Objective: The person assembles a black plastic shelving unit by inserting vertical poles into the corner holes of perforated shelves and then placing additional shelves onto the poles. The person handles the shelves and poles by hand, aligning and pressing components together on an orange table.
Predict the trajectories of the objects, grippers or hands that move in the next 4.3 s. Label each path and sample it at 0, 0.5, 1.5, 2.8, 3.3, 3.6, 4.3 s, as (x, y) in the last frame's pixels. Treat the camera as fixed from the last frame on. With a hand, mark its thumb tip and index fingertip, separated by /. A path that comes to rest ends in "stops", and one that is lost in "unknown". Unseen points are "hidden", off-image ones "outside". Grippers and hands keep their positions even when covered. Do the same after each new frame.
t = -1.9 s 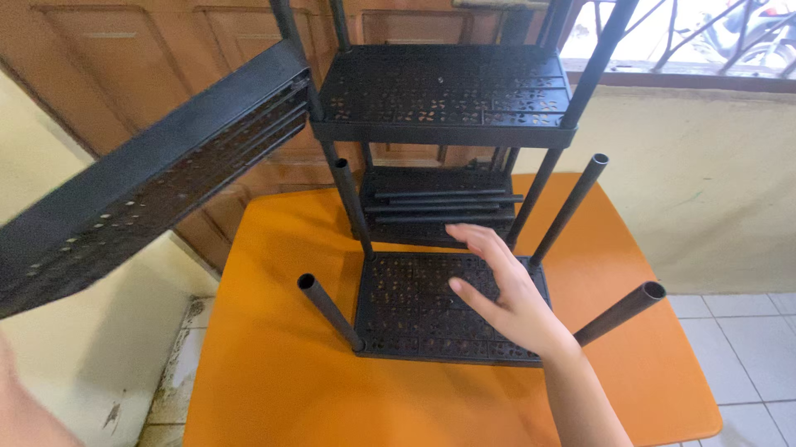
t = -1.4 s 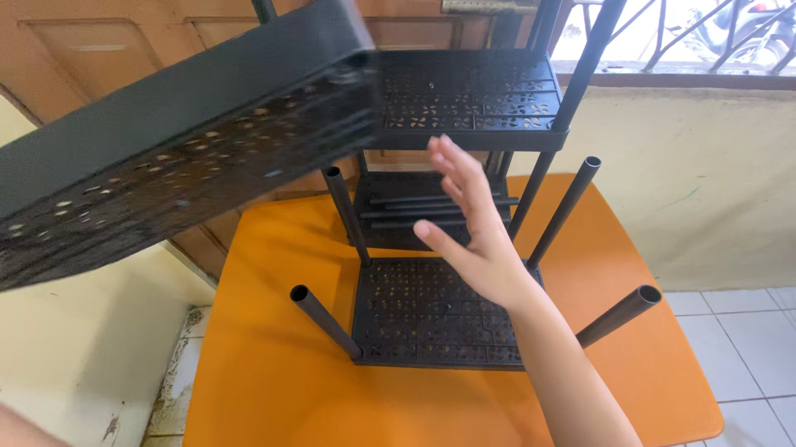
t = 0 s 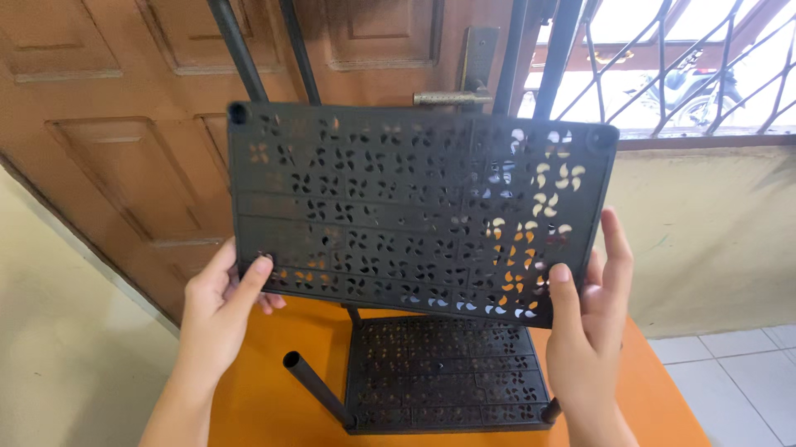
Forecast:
black perforated shelf panel: (417, 214) (447, 233) (447, 265) stops
left hand: (265, 264)/(270, 242) (280, 285)/(296, 274) (284, 309)/(304, 309) (307, 376)/(318, 359) (312, 382)/(321, 357) (307, 388)/(317, 360) (318, 380)/(316, 346)
right hand: (564, 272)/(602, 220) (625, 256)/(621, 207) (619, 286)/(627, 249) (369, 359)/(347, 327) (363, 353)/(341, 324) (367, 360)/(345, 326) (321, 370)/(311, 345)

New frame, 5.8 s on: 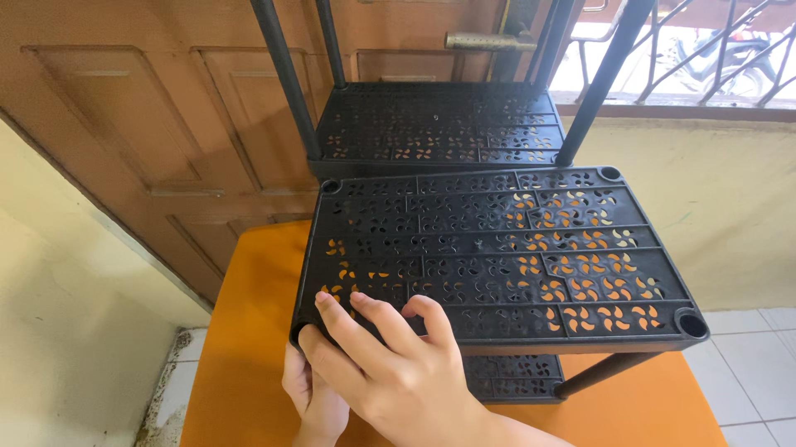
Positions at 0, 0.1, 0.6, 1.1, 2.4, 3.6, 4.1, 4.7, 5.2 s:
black perforated shelf panel: (476, 246) (474, 244) (478, 244) (478, 250) (415, 261) (413, 264) (408, 263) (407, 260) (396, 273)
black shelf base with four upright poles: (470, 363) (470, 363) (467, 361) (472, 356) (457, 386) (454, 384) (454, 384) (443, 371) (439, 377)
left hand: (331, 353)/(329, 339) (328, 353)/(330, 341) (301, 361)/(329, 332) (337, 355)/(303, 341) (519, 368)/(575, 370) (556, 344)/(591, 331) (562, 345)/(580, 330) (571, 335)/(569, 315) (562, 357)/(555, 338)
right hand: (330, 352)/(317, 333) (329, 353)/(317, 334) (328, 360)/(321, 332) (338, 350)/(324, 327) (568, 329)/(628, 291) (593, 349)/(587, 336) (579, 363)/(606, 353) (545, 350)/(618, 337) (579, 320)/(614, 354)

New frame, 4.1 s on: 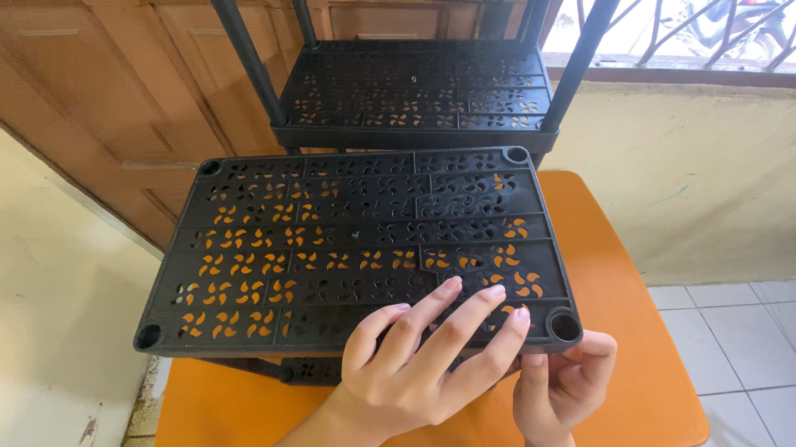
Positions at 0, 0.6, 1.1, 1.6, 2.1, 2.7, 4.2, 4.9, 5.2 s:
black perforated shelf panel: (356, 236) (350, 232) (344, 247) (354, 246) (348, 243) (326, 241) (201, 306) (118, 286) (93, 281)
black shelf base with four upright poles: (371, 363) (363, 350) (360, 355) (358, 361) (356, 366) (364, 365) (299, 392) (242, 358) (232, 350)
left hand: (495, 327)/(514, 312) (508, 317)/(507, 296) (504, 339)/(499, 319) (500, 349)/(495, 330) (500, 343)/(498, 320) (441, 382)/(469, 351) outside/(114, 436) outside outside/(132, 445)
right hand: (534, 344)/(562, 334) (492, 331)/(566, 320) (532, 301)/(563, 337) (541, 305)/(569, 343) (503, 330)/(557, 343) (488, 284)/(501, 230) (396, 296)/(387, 280) (307, 208)/(322, 174) (295, 214)/(298, 189)

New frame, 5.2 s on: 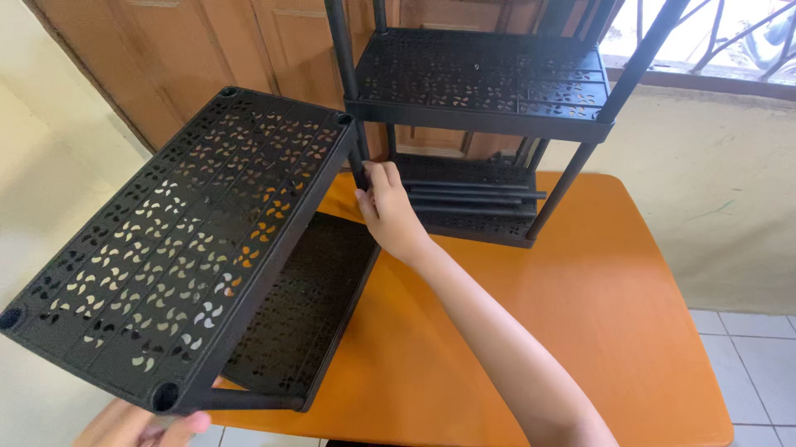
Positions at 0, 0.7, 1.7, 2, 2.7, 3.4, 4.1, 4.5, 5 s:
black perforated shelf panel: (187, 230) (203, 227) (246, 232) (290, 240) (386, 199) (410, 195) (411, 201) (409, 200) (402, 199)
black shelf base with four upright poles: (292, 310) (306, 305) (306, 376) (361, 367) (394, 318) (423, 315) (428, 315) (424, 312) (409, 306)
left hand: (200, 413)/(201, 384) (149, 336)/(151, 317) (214, 391)/(236, 369) (295, 377)/(310, 362) (499, 355)/(494, 329) (494, 290)/(535, 267) (514, 290)/(542, 273) (520, 299)/(528, 281) (519, 285)/(524, 279)
right hand: (358, 192)/(363, 169) (352, 185)/(350, 156) (333, 371)/(328, 371) (407, 310)/(410, 323) (582, 316)/(554, 278) (581, 308)/(544, 286) (560, 313)/(593, 273) (530, 307)/(589, 288) (530, 285)/(565, 301)

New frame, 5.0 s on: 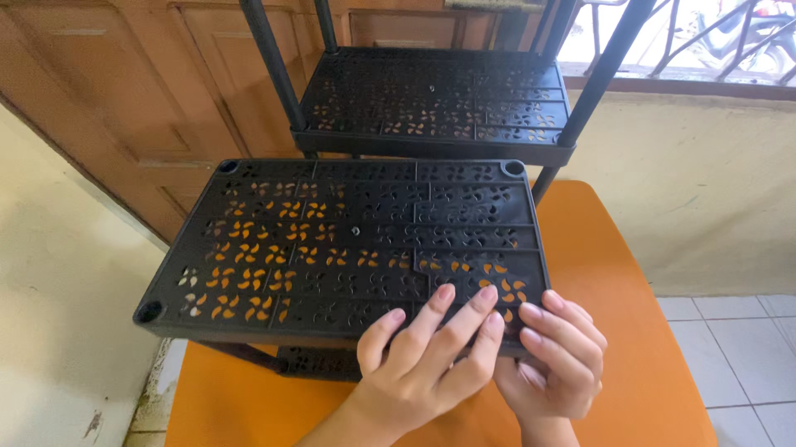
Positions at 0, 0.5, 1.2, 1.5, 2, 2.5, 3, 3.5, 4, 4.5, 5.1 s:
black perforated shelf panel: (354, 233) (363, 244) (383, 246) (442, 235) (456, 228) (447, 232) (449, 234) (448, 234) (441, 238) stops
black shelf base with four upright poles: (367, 354) (363, 365) (384, 371) (417, 361) (424, 356) (422, 359) (422, 360) (421, 359) (429, 366) (438, 369) (413, 370)
left hand: (483, 327)/(487, 322) (479, 374)/(495, 342) (235, 333)/(210, 315) (275, 365)/(288, 333) (261, 346)/(303, 318) (267, 353)/(293, 304) (273, 346)/(308, 308) (269, 342)/(294, 297) (299, 372)/(271, 325) (287, 368)/(267, 342) (291, 324)/(274, 327)
right hand: (499, 316)/(534, 337) (505, 326)/(550, 355) (529, 313)/(578, 339) (590, 289)/(654, 324) (355, 355)/(343, 324) (280, 344)/(252, 315) (281, 344)/(253, 315) (278, 345)/(255, 318) (292, 348)/(280, 312) (292, 352)/(278, 320) (486, 331)/(516, 294)

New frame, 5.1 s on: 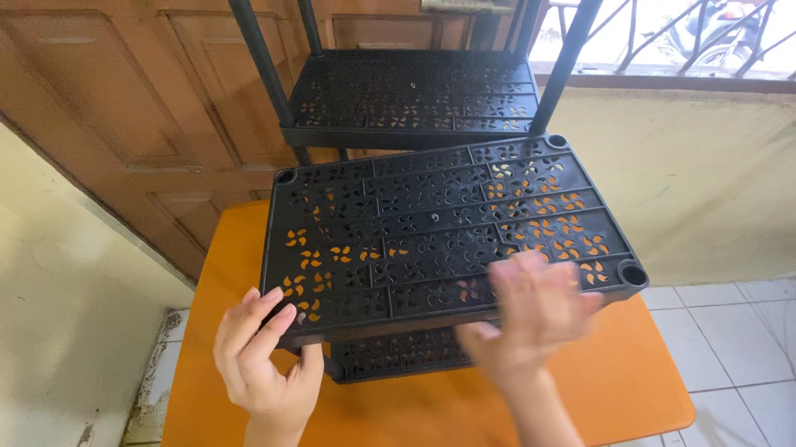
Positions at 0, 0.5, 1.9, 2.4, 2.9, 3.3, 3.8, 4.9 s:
black perforated shelf panel: (435, 223) (436, 225) (438, 235) (436, 235) (400, 238) (359, 243) (361, 240) (359, 232)
black shelf base with four upright poles: (417, 348) (433, 347) (436, 357) (433, 359) (421, 358) (392, 362) stops
left hand: (300, 313)/(287, 314) (302, 303)/(294, 305) (294, 321)/(292, 337) (300, 320)/(289, 334) (255, 315)/(236, 325) (221, 356)/(199, 315) (257, 225)/(249, 169) (252, 225)/(244, 174)
right hand: (480, 303)/(504, 266) (580, 262)/(624, 265) (577, 272)/(634, 293) (573, 279)/(627, 291) (545, 287)/(581, 300) (552, 344)/(533, 277) (523, 193)/(488, 180) (525, 187)/(494, 183)

